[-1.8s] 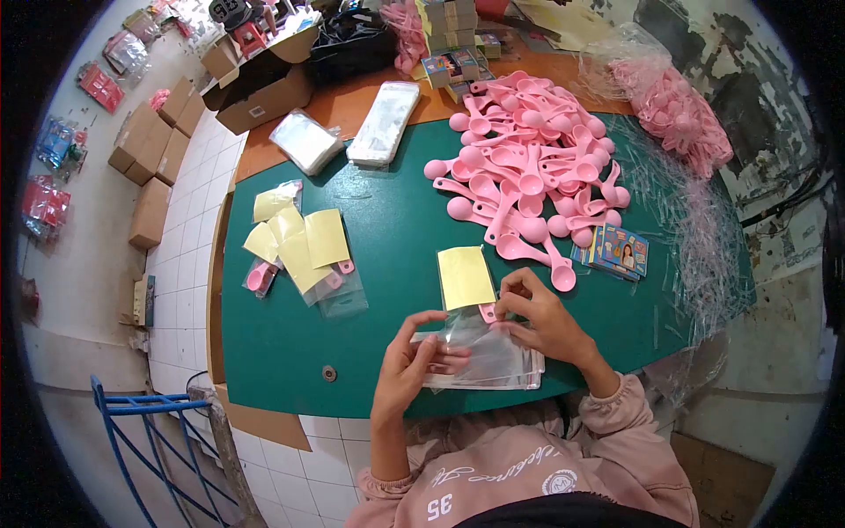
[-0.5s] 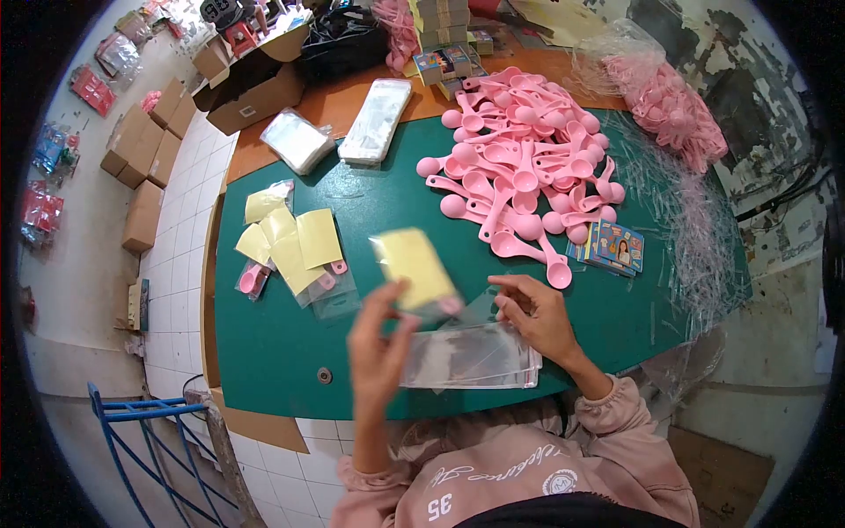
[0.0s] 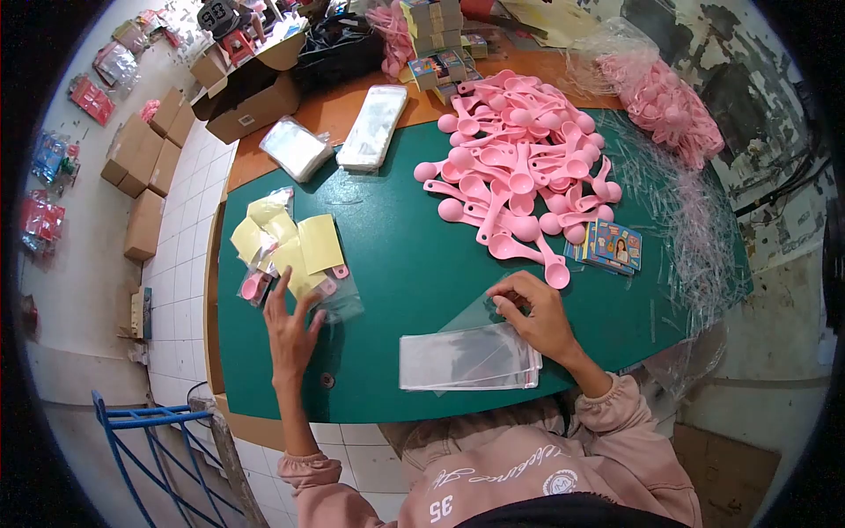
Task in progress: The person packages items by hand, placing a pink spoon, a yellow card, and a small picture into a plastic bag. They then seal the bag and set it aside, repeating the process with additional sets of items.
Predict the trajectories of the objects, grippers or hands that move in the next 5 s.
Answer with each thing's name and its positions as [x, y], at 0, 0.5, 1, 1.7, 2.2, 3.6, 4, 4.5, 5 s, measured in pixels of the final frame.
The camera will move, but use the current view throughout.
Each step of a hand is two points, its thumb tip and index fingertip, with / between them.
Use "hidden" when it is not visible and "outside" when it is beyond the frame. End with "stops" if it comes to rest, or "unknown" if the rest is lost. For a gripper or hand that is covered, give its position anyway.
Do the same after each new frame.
bagged pink spoon with yellow card: [323, 255] [421, 309] [430, 336] [434, 334] [432, 334] [291, 261] stops
clear plastic bag: [475, 317] [475, 317] [475, 317] [475, 317] [475, 317] [473, 299] stops
pink plastic spoon: [551, 261] [551, 261] [551, 261] [551, 261] [551, 261] [534, 246] [512, 257] [515, 256] [486, 288]
left hand: [314, 314]/[310, 296] [422, 349]/[426, 342] [438, 391]/[432, 387] [440, 383]/[433, 380] [437, 379]/[425, 371] [479, 286]/[473, 273] [478, 288]/[479, 269] [477, 296]/[486, 288] [477, 279]/[492, 274]
right hand: [499, 301]/[496, 292] [471, 336]/[464, 307] [475, 376]/[468, 362] [471, 352]/[474, 352] [464, 347]/[466, 334] [552, 237]/[567, 205] [543, 241]/[555, 217] [543, 240]/[558, 217] [508, 266]/[521, 236]

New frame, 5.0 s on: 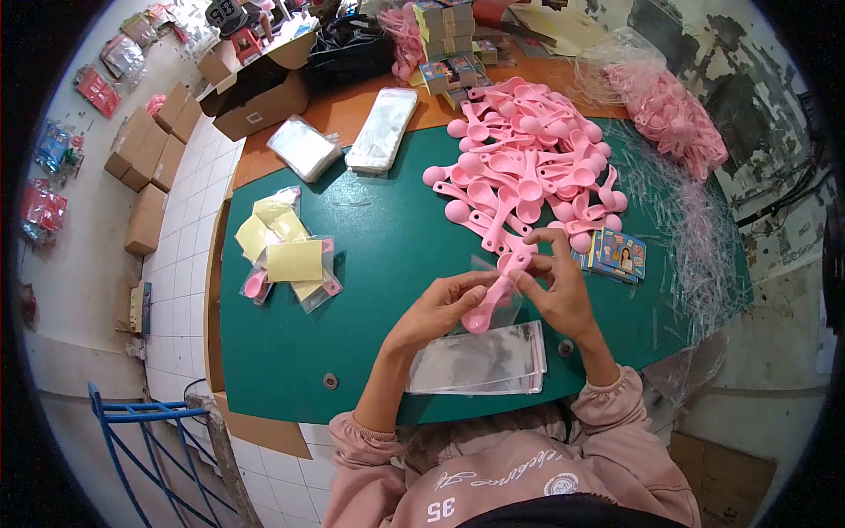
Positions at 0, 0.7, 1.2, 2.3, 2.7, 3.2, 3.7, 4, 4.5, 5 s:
clear plastic bag: [488, 304] [466, 299] [467, 294] [476, 303] [476, 292] [457, 280] [450, 274] [449, 272] [451, 266] [451, 265]
pink plastic spoon: [495, 293] [443, 322] [444, 306] [465, 313] [462, 303] [477, 296] hidden hidden hidden hidden
picture card with yellow back: [622, 253] [624, 251] [523, 233] [490, 288] [466, 287] [452, 263] [449, 257] stops
left hand: [487, 284]/[500, 280] [463, 269]/[482, 280] [475, 257]/[484, 268] [470, 285]/[471, 249] [422, 304]/[429, 266] [447, 304]/[425, 258] [430, 308]/[426, 275] [433, 316]/[435, 280] [447, 310]/[446, 274] [450, 301]/[457, 281]
right hand: [517, 271]/[531, 242] [644, 252]/[654, 249] [553, 216]/[559, 212] [495, 284]/[510, 277] [491, 281]/[497, 276] [471, 324]/[456, 292] [473, 334]/[465, 317] [462, 339]/[458, 320] [456, 338]/[455, 326] [468, 322]/[469, 305]

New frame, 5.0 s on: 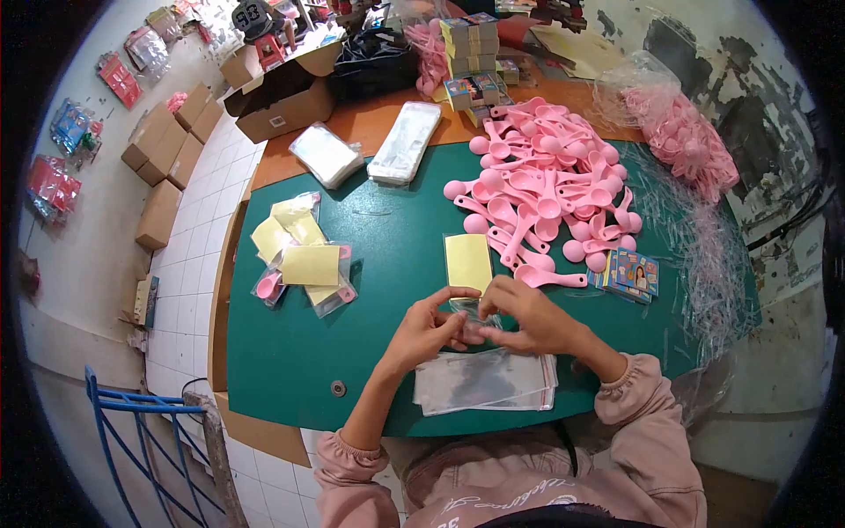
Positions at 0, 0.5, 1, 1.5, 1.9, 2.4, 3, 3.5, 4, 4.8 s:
clear plastic bag: [470, 277] [470, 277] [469, 279] [468, 270] [469, 268] [466, 265] [351, 245] [344, 228] stops
pink plastic spoon: hidden hidden [483, 301] [481, 284] [486, 286] [484, 289] [374, 251] [369, 231] stops
picture card with yellow back: [467, 264] [469, 266] [469, 265] [465, 256] [466, 259] [464, 258] [345, 240] [339, 225] stops
clear plastic bag: hidden hidden hidden hidden hidden hidden [485, 374] [489, 367] [469, 306] [478, 305]
pink plastic spoon: [547, 277] [547, 277] [547, 277] [547, 277] [547, 277] [547, 277] [547, 277] [548, 260] [523, 262] [464, 324]
left hand: [467, 313]/[474, 294] [467, 319]/[472, 290] [465, 310]/[476, 299] [439, 288]/[454, 283] [462, 316]/[461, 301] [454, 298]/[447, 294] [348, 275]/[333, 254] [510, 353]/[511, 336] [479, 293]/[468, 268] [480, 280]/[493, 295]
right hand: [484, 335]/[486, 318] [474, 342]/[474, 329] [493, 341]/[496, 330] [483, 313]/[484, 266] [491, 300]/[495, 292] [495, 277]/[497, 275] [572, 264]/[565, 240] [562, 253]/[561, 245] [557, 235]/[560, 219] [524, 285]/[504, 277]

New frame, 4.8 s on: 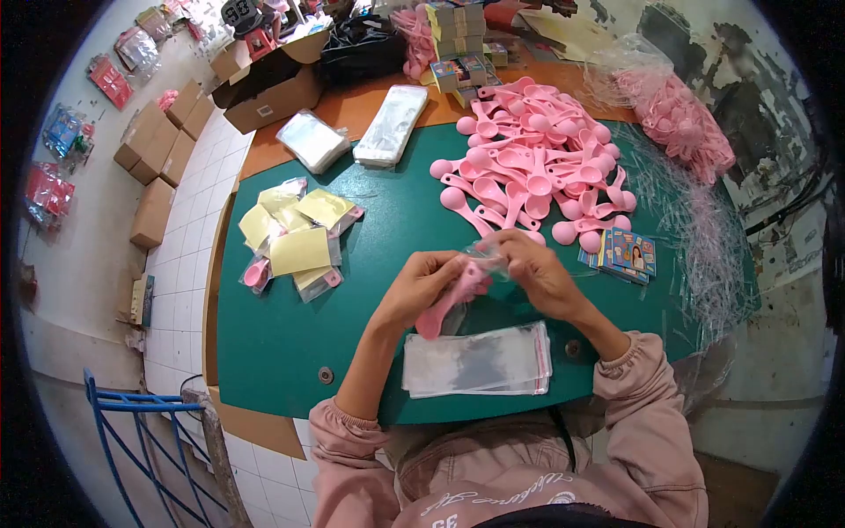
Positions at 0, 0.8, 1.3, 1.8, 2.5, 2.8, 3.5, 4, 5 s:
clear plastic bag: [465, 284] [465, 286] [468, 302] [477, 277] [434, 251] [434, 252] [439, 265] [441, 261] [432, 257]
pink plastic spoon: [448, 301] [435, 305] [440, 319] [456, 293] [450, 260] [454, 266] [452, 272] stops
picture card with yellow back: [631, 252] [585, 229] [494, 285] [461, 273] [421, 233] [424, 238] [426, 241] stops
left hand: [466, 258]/[482, 274] [463, 254]/[476, 260] [477, 271]/[483, 268] [427, 290]/[435, 260] [432, 304]/[415, 266] [439, 299]/[426, 261] [436, 296]/[441, 287] [437, 298]/[441, 287] [428, 303]/[426, 288]
right hand: [511, 260]/[491, 253] [608, 219]/[612, 202] [495, 276]/[497, 257] [492, 273]/[490, 263] [459, 322]/[455, 306] [454, 324]/[452, 309] [547, 234]/[542, 190] [600, 187]/[594, 182] [463, 277]/[464, 276]

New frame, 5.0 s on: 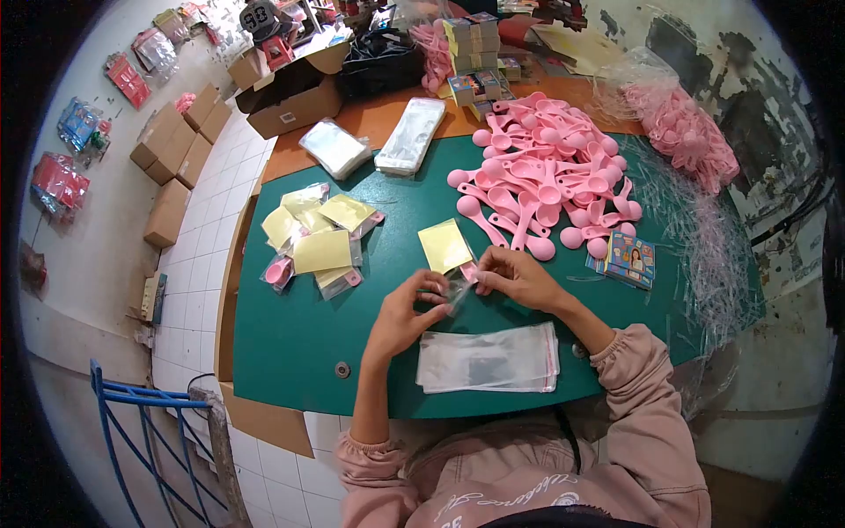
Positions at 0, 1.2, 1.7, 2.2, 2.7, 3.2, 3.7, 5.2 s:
clear plastic bag: [450, 257] [433, 252] [241, 264] hidden hidden hidden hidden hidden
pink plastic spoon: [469, 271] [453, 276] hidden hidden hidden hidden hidden hidden
picture card with yellow back: [445, 246] [431, 242] [239, 265] hidden hidden hidden hidden hidden
clear plastic bag: hidden [488, 358] [510, 355] [513, 296] [481, 291] [479, 293] [479, 294] [466, 295]
pink plastic spoon: hidden [525, 218] [536, 207] [535, 228] [520, 227] [515, 238] [513, 241] [447, 310]
picture card with yellow back: [632, 257] [632, 257] [632, 257] [632, 257] [632, 257] [632, 257] [632, 257] [525, 230]
left hand: [445, 302]/[443, 288] [429, 286]/[412, 253] [506, 336]/[508, 315] [494, 291]/[491, 287] [477, 259]/[476, 251] [480, 268]/[478, 259] [477, 263]/[479, 256] [465, 253]/[485, 265]
right hand: [478, 279]/[479, 278] [481, 272]/[473, 253] [520, 236]/[517, 221] [562, 208]/[552, 204] [556, 210]/[559, 200] [546, 217]/[550, 203] [538, 222]/[544, 209] [553, 217]/[553, 212]

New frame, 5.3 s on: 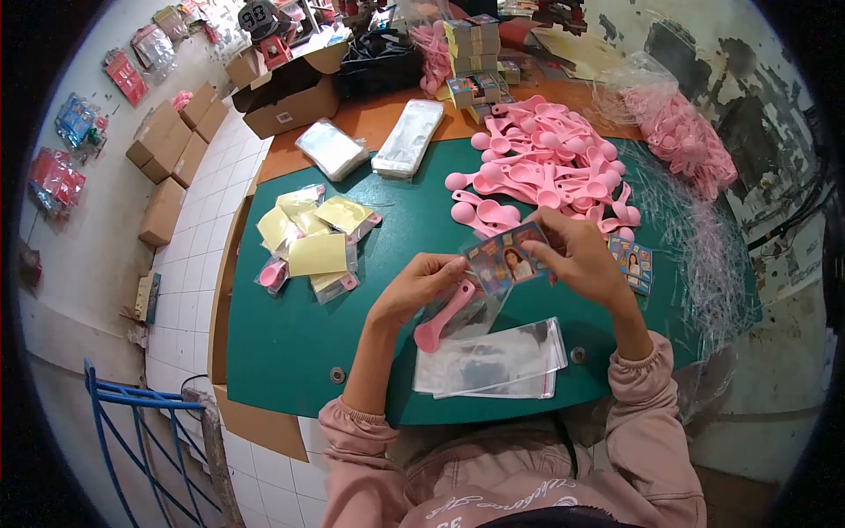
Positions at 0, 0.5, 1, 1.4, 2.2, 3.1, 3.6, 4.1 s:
clear plastic bag: [462, 302] [475, 314] [493, 270] [456, 277] [450, 282] [462, 269] [450, 253] [449, 252]
pink plastic spoon: [444, 317] [457, 330] [487, 278] hidden hidden [480, 274] stops
picture card with yellow back: [508, 257] [494, 291] [480, 263] [447, 260] [445, 266] [452, 247] stops
left hand: [462, 259]/[478, 275] [477, 289]/[476, 249] [449, 282]/[434, 237] [443, 315]/[425, 286] [454, 318]/[437, 285] [445, 302]/[434, 265] [449, 297]/[441, 295] [446, 292]/[439, 283]
right hand: [530, 243]/[531, 235] [495, 300]/[497, 281] [507, 266]/[507, 254] [489, 328]/[477, 313] [477, 346]/[479, 331] [490, 289]/[484, 275] [478, 274]/[482, 275] [479, 269]/[474, 252]

